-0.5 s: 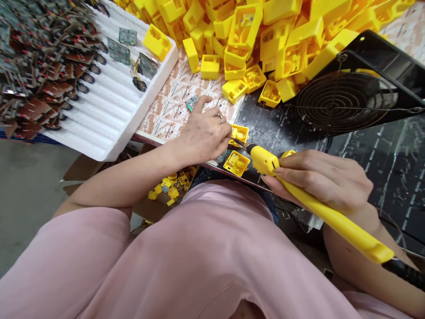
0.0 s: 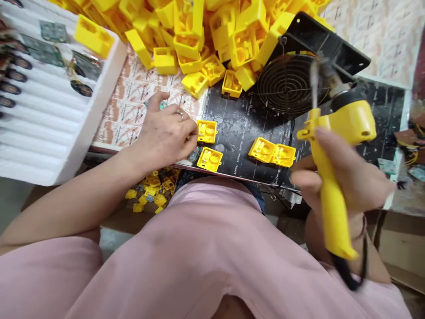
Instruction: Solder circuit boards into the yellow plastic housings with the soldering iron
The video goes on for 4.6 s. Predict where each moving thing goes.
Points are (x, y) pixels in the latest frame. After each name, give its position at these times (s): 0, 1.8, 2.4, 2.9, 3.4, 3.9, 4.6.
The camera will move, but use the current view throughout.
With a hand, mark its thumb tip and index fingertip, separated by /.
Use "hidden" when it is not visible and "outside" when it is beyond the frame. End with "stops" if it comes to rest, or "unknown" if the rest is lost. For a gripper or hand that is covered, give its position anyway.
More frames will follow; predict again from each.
yellow soldering iron: (333, 155) (309, 168) (270, 169) (266, 170) (278, 168) (285, 167) (279, 172)
small wired circuit board: (157, 105) (186, 139) hidden hidden hidden (185, 136) (185, 136)
left hand: (195, 129)/(192, 137) (198, 115)/(202, 116) (206, 118)/(205, 123) (206, 117)/(205, 123) (208, 119)/(208, 120) (199, 106)/(201, 105) (201, 127)/(200, 132)
right hand: (284, 161)/(290, 142) (277, 167)/(314, 120) (246, 156)/(254, 158) (248, 157)/(252, 162) (256, 155)/(267, 144) (263, 152)/(283, 129) (252, 162)/(261, 156)

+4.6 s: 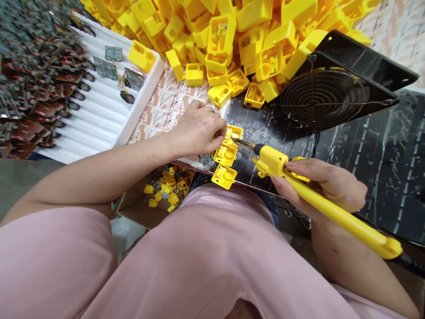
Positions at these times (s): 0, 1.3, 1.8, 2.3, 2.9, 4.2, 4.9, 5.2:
yellow soldering iron: (299, 186) hidden (365, 181) (301, 152) (275, 145) (279, 153) (272, 146) (244, 138)
yellow plastic housing: (299, 168) (299, 168) (299, 168) (269, 163) (249, 158) (218, 155) stops
yellow plastic housing: (219, 95) (219, 95) (219, 95) (219, 95) (222, 89) (247, 159) (244, 159) (243, 160)
small wired circuit board: (105, 68) (105, 68) (105, 68) (105, 68) (105, 68) (105, 68) (142, 54) hidden
small wired circuit board: (133, 80) (133, 80) (133, 80) (133, 80) (133, 80) (133, 80) (166, 91) (177, 95)
left hand: (220, 134)/(218, 138) (220, 134)/(218, 138) (233, 183)/(247, 161) (225, 128)/(223, 104) (231, 98)/(229, 76) (160, 87)/(181, 84) (143, 39)/(148, 40) (182, 133)/(185, 143)

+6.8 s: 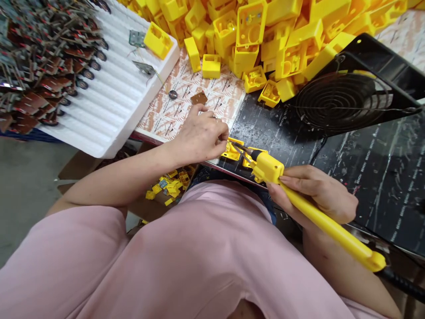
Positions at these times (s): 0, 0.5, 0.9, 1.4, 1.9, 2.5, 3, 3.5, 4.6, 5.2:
yellow soldering iron: (315, 188) (298, 193) (287, 191) (303, 190) (321, 181) (249, 134) (255, 137) (260, 140) (315, 193) (283, 198)
yellow plastic housing: (232, 149) (232, 149) (232, 149) (232, 149) (232, 149) (228, 147) (228, 146) (230, 146) (226, 157) (226, 157)
small wired circuit board: hidden hidden hidden hidden (210, 145) (211, 152) (212, 158) stops
left hand: (223, 139)/(221, 142) (223, 139)/(220, 143) (223, 138)/(220, 142) (222, 139)/(220, 142) (195, 117)/(197, 119) (218, 139)/(219, 142) (217, 141)/(222, 142) (214, 141)/(211, 141) (218, 145)/(216, 149) (217, 145)/(215, 147)

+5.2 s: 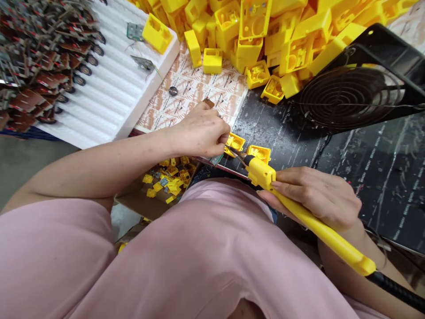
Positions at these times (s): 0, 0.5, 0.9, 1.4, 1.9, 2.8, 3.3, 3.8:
yellow soldering iron: (287, 198) (328, 171) (306, 141) (264, 115) (273, 137) (292, 186) (301, 187) (309, 179)
yellow plastic housing: (259, 154) (259, 154) (265, 152) (238, 134) stops
left hand: (218, 143)/(216, 145) (218, 144)/(214, 146) (211, 105)/(212, 108) (212, 115)/(215, 116) (222, 125)/(223, 128) (226, 132)/(225, 134) (226, 132)/(225, 134) (229, 125)/(227, 127)
right hand: (262, 194)/(270, 200) (282, 182)/(295, 158) (264, 161)/(268, 148) (240, 143)/(240, 125) unknown

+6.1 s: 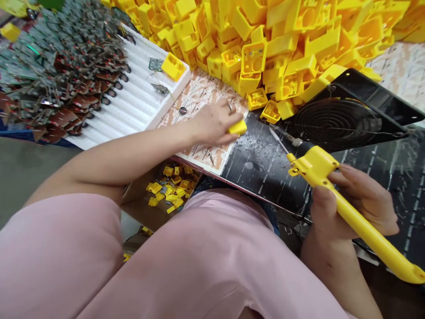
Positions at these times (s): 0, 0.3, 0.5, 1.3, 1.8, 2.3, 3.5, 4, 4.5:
yellow soldering iron: (332, 191) (325, 174) (310, 154) (298, 152) (272, 149) (259, 141) (259, 147) (325, 195) (298, 201)
yellow plastic housing: (237, 128) (260, 148) (261, 150) (261, 165) (256, 163) hidden hidden (262, 165) (262, 165)
yellow plastic housing: (204, 78) (204, 78) (204, 78) (204, 78) (204, 78) (243, 156) (241, 163) (246, 164) (246, 164)
yellow plastic housing: (173, 66) (173, 66) (173, 66) (181, 65) (210, 136) (223, 153) (229, 157) stops
small wired circuit board: (156, 65) (156, 65) (156, 65) (156, 65) (156, 65) (156, 65) (189, 121) stops
small wired circuit board: (160, 89) (160, 89) (160, 89) (160, 89) (160, 89) (160, 89) (194, 144) (206, 162) hidden
left hand: (236, 136)/(237, 121) (260, 146)/(251, 139) (244, 161)/(263, 134) (195, 74)/(179, 49) (207, 138)/(218, 119) (223, 160)/(238, 132) (201, 145)/(203, 137) (215, 148)/(217, 149) (217, 150)/(217, 151)
right hand: (308, 183)/(353, 171) (291, 177)/(291, 169) (265, 174)/(279, 160) (259, 169)/(271, 156) (256, 170)/(252, 156) (241, 165)/(239, 147) (236, 166)/(233, 153) (332, 212)/(332, 158) (274, 190)/(289, 177)

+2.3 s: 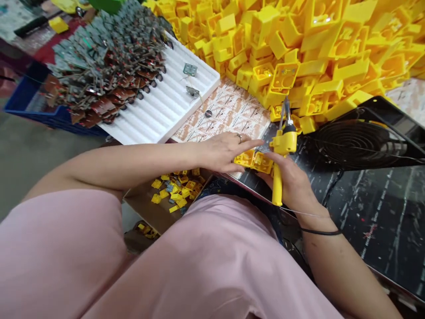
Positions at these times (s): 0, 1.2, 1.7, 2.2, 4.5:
yellow soldering iron: (281, 151) (284, 156) (354, 206) (322, 211) (336, 219)
yellow plastic housing: (262, 163) (266, 169) (272, 169) stops
small wired circuit board: (190, 69) (212, 124) stops
small wired circuit board: (193, 91) (214, 146) (224, 164) hidden hidden
left hand: (240, 164)/(258, 140) (220, 148)/(221, 141) (235, 152)/(235, 153) (237, 154)/(235, 156) (241, 158)/(238, 161)
right hand: (259, 172)/(261, 153) (256, 171)/(257, 158) (364, 223)/(360, 172) (295, 199)/(314, 187) (308, 209)/(337, 189)

